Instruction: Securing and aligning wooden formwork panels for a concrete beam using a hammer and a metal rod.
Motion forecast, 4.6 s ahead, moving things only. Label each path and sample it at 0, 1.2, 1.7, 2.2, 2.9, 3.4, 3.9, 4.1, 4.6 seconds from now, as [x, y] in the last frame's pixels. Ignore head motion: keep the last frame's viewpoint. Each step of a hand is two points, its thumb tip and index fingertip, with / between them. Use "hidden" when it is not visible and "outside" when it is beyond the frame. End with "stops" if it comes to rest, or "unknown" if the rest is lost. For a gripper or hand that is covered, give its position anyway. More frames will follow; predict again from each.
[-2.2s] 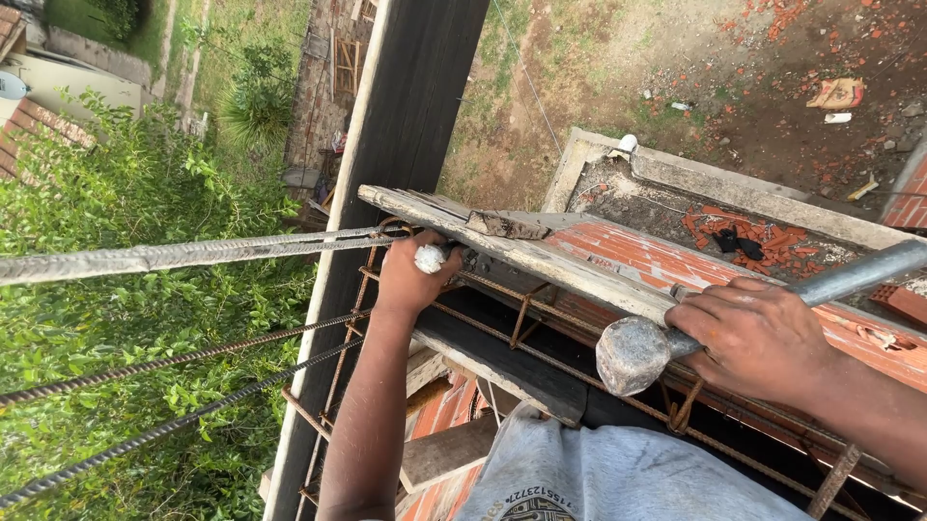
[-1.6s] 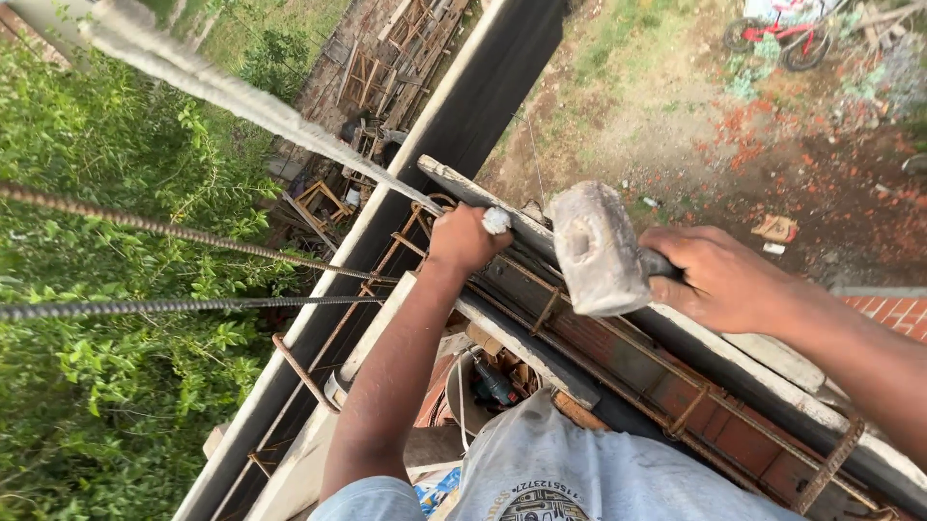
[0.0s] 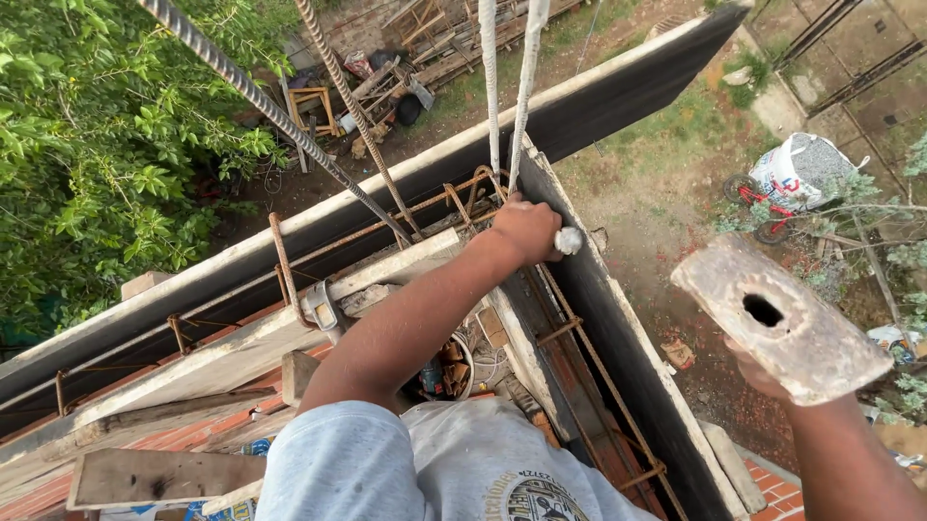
club hammer with metal pipe handle: [779, 321] [655, 274] [679, 274] [640, 246] [780, 294] [714, 267] [629, 244] [807, 202] [825, 223]
steel rod chisel with mushroomed head: [566, 240] [574, 251] [569, 244] [572, 226] [574, 233] [572, 228] [568, 222] [569, 213] [561, 236]
left hand: [561, 258]/[546, 236] [564, 264]/[544, 247] [557, 256]/[544, 247] [568, 240]/[548, 233] [562, 246]/[549, 235] [567, 246]/[544, 235] [567, 235]/[544, 225] [562, 235]/[541, 224] [561, 249]/[541, 232]
right hand: [774, 309]/[740, 323] [670, 312]/[673, 314] [685, 316]/[701, 332] [659, 287]/[656, 309] [729, 304]/[703, 304] [709, 315]/[698, 312] [682, 273]/[681, 299] [769, 270]/[748, 281] [791, 283]/[770, 284]

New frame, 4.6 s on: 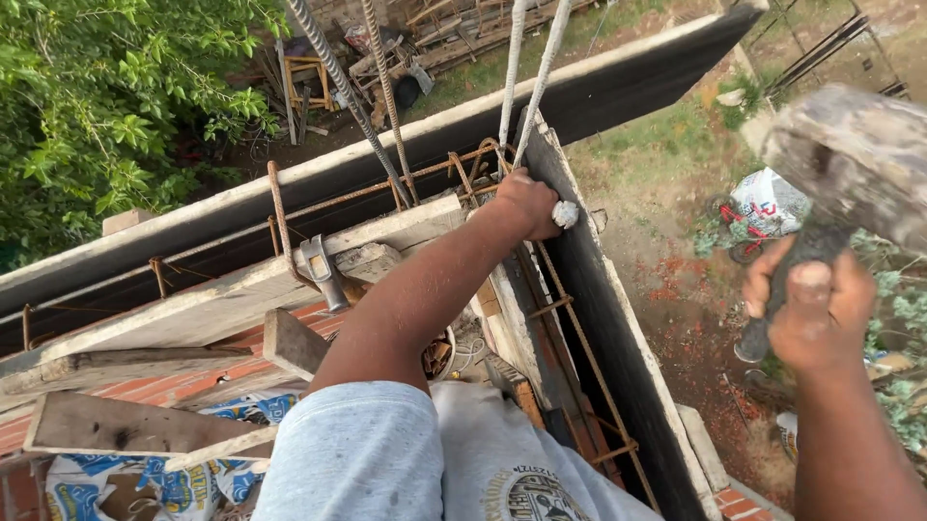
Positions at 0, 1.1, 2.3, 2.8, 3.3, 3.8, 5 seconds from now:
club hammer with metal pipe handle: [829, 210] [690, 326] [664, 334] [664, 330] [658, 330] [659, 328] [674, 331]
steel rod chisel with mushroomed head: [563, 214] [591, 125] [530, 190] [528, 205] [520, 174] [527, 202] [556, 232]
left hand: [563, 226]/[543, 209] [672, 137]/[632, 145] [551, 212]/[558, 205] [547, 227]/[547, 210] [539, 201]/[536, 187] [535, 218]/[535, 198] [548, 254]/[614, 210]
right hand: [790, 264]/[768, 267] [693, 362]/[684, 366] [672, 366]/[669, 384] [675, 365]/[673, 375] [667, 366]/[664, 383] [670, 365]/[665, 380] [679, 366]/[689, 381]

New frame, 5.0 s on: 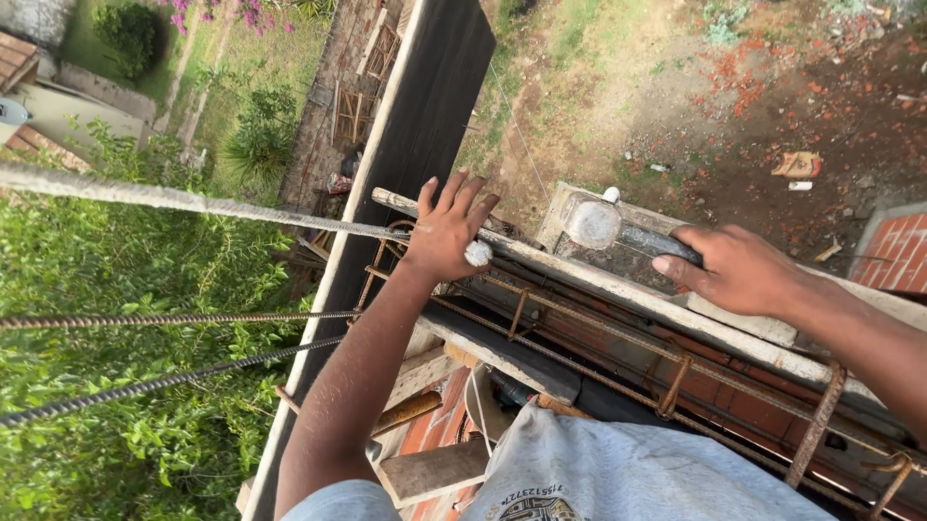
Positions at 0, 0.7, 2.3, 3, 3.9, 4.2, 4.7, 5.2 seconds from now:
club hammer with metal pipe handle: [632, 237] [568, 230] [569, 191] [599, 225] [567, 175] [569, 139] [518, 208] [513, 212]
steel rod chisel with mushroomed head: [477, 253] [500, 250] [500, 235] [369, 273] [402, 348] [381, 326] stops
left hand: [491, 271]/[498, 196] [492, 259]/[497, 208] [494, 251]/[509, 205] [409, 286]/[403, 269] [427, 333]/[412, 340] [411, 316]/[395, 323] stops
right hand: [658, 265]/[689, 261] [604, 256]/[619, 257] [606, 216]/[646, 215] [619, 249]/[651, 209] [573, 191]/[574, 179] [569, 156]/[569, 145] [527, 223]/[530, 223] [516, 227]/[518, 231]

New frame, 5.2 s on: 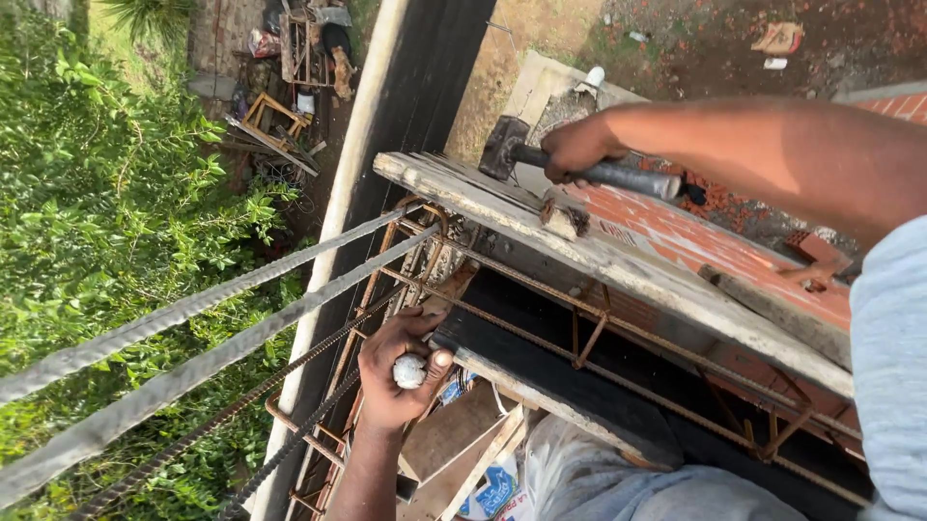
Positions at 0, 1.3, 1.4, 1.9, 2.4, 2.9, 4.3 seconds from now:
club hammer with metal pipe handle: [550, 161] [843, 273] [855, 272] [857, 279] [850, 282] [852, 281] [724, 354]
steel rod chisel with mushroomed head: [410, 372] [356, 492] outside [479, 301] [495, 291] [490, 284] [543, 233]
left hand: [450, 356]/[429, 359] [340, 516]/[338, 517] outside [532, 280]/[495, 310] [554, 282]/[515, 299] [514, 297]/[522, 260] [548, 262]/[500, 249]
right hand: [555, 182]/[554, 186] [837, 352]/[817, 319] [838, 344]/[819, 312] [837, 334]/[824, 305] [831, 337]/[820, 310] [828, 337]/[822, 316] [709, 428]/[712, 393]

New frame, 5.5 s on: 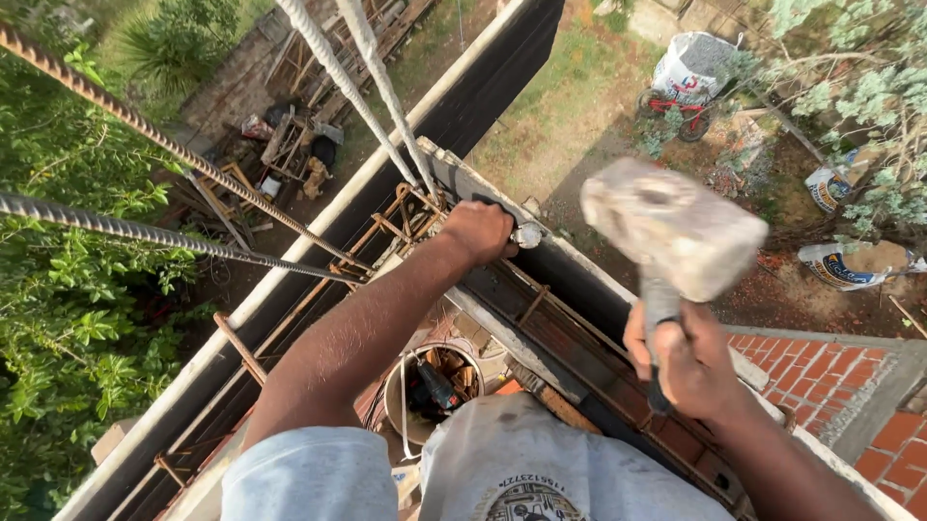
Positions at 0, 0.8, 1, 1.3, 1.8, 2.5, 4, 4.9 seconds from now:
club hammer with metal pipe handle: [666, 268] [620, 268] [739, 293] [719, 234] [822, 273] [633, 257] [780, 294] [751, 262]
left hand: [515, 257]/[489, 244] [516, 251]/[487, 232] [518, 253]/[489, 236] [517, 253]/[485, 234] [515, 255]/[483, 236] [515, 245]/[481, 229] [519, 247]/[489, 229] [519, 245]/[491, 225]
right hand: [654, 333]/[632, 337] [651, 308]/[625, 342] [673, 338]/[653, 339] [704, 301]/[666, 320] [729, 342]/[687, 324] [662, 291]/[635, 331] [722, 337]/[686, 324] [707, 323]/[678, 311]

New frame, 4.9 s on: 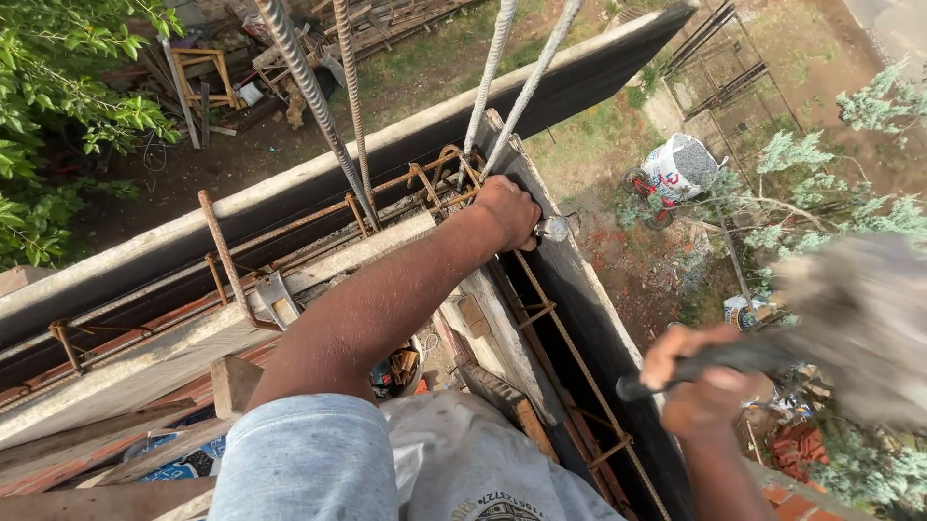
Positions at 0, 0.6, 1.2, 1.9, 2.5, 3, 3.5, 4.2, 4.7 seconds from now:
club hammer with metal pipe handle: [804, 342] [653, 300] [781, 297] [720, 324] [707, 319] [703, 320] [692, 321] [690, 325] [621, 300]
steel rod chisel with mushroomed head: [552, 229] [550, 224] [544, 222] [550, 196] [548, 223] [530, 222] [523, 234] [516, 232] [529, 234]
left hand: [538, 244]/[515, 215] [536, 241]/[509, 215] [539, 240]/[507, 218] [553, 201]/[568, 181] [526, 230]/[552, 233] [531, 245]/[549, 236] [513, 242]/[538, 240] [510, 236]/[492, 222] [523, 244]/[496, 225]
right hand: [741, 382]/[705, 362] [678, 340]/[638, 361] [769, 350]/[721, 364] [707, 345]/[684, 362] [691, 348]/[683, 369] [689, 349]/[681, 369] [679, 351]/[670, 362] [679, 368]/[667, 378] [636, 333]/[617, 359]

